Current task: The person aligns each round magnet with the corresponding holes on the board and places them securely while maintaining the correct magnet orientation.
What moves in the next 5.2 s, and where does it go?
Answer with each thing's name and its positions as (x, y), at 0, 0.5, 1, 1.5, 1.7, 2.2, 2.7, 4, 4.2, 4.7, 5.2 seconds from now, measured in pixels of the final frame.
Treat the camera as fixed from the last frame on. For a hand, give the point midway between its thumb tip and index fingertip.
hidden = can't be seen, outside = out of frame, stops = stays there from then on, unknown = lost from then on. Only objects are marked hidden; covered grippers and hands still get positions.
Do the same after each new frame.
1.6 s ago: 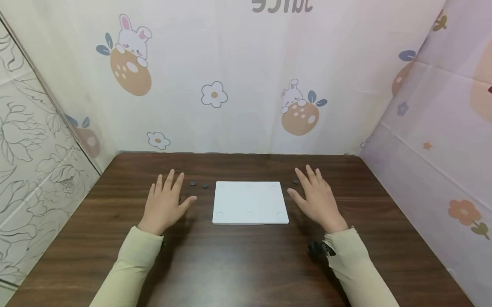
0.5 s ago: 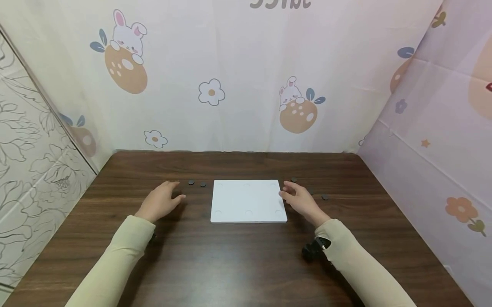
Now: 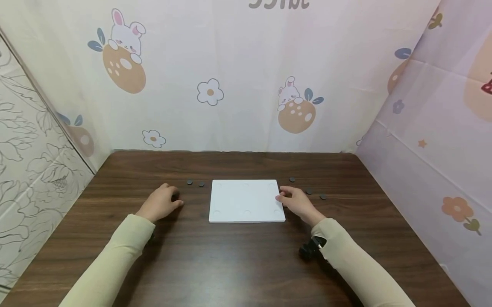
dark round magnet: (175, 198) (175, 198) (174, 198) (176, 198) (179, 199) (189, 193) (199, 186) (215, 182) (218, 183) stops
left hand: (186, 197) (184, 201) (181, 201) (182, 201) (184, 201) (194, 194) (205, 188) (223, 185) stops

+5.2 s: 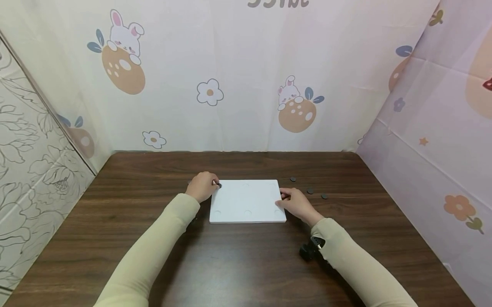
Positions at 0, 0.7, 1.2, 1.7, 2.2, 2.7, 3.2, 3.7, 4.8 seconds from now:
left hand: (225, 186) (225, 185) (224, 186) (214, 176) (198, 175) (197, 179) (198, 183) stops

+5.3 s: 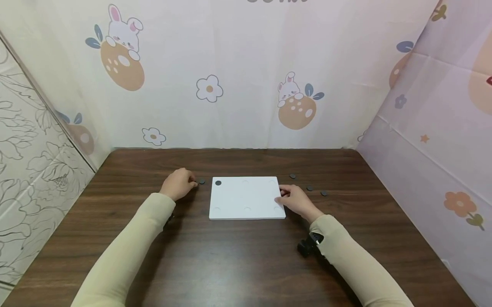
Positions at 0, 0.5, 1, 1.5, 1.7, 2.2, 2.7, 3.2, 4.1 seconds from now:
dark round magnet: (196, 182) (206, 186) (212, 193) (216, 205) (216, 208) stops
left hand: (202, 184) (212, 188) (218, 196) (222, 208) (223, 211) stops

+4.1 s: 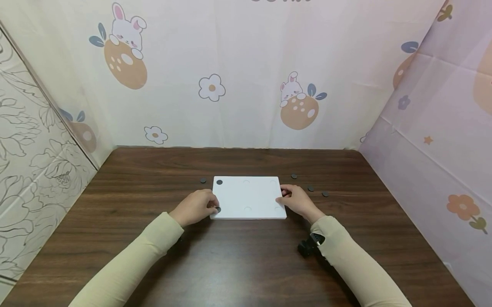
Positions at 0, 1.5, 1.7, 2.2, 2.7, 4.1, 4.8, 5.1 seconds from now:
dark round magnet: (203, 180) hidden hidden (204, 180) (203, 181) (206, 181) (227, 179) (235, 179)
left hand: (224, 211) (210, 178) (210, 178) (209, 180) (208, 181) (212, 182) (234, 180) (242, 181)

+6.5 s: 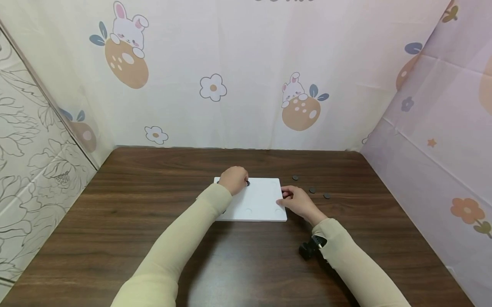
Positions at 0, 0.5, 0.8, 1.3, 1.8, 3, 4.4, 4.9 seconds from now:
left hand: (253, 183) (254, 183) (254, 183) (251, 184) (240, 177) (223, 192) (224, 199) (223, 198)
right hand: (287, 197) (287, 197) (287, 197) (287, 197) (287, 196) (287, 196) (293, 188) (304, 175)

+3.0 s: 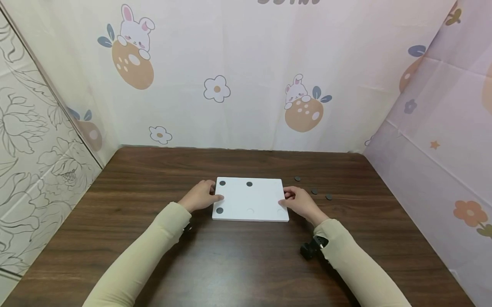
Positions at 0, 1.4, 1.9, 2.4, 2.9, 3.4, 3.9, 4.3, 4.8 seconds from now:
dark round magnet: (298, 179) (298, 179) (298, 179) (298, 179) (297, 179) (297, 178) (296, 179) (286, 182) (272, 189)
right hand: (289, 197) (295, 189) (307, 176) (307, 176) (307, 179) (306, 179) (306, 180) (294, 183) (281, 192)

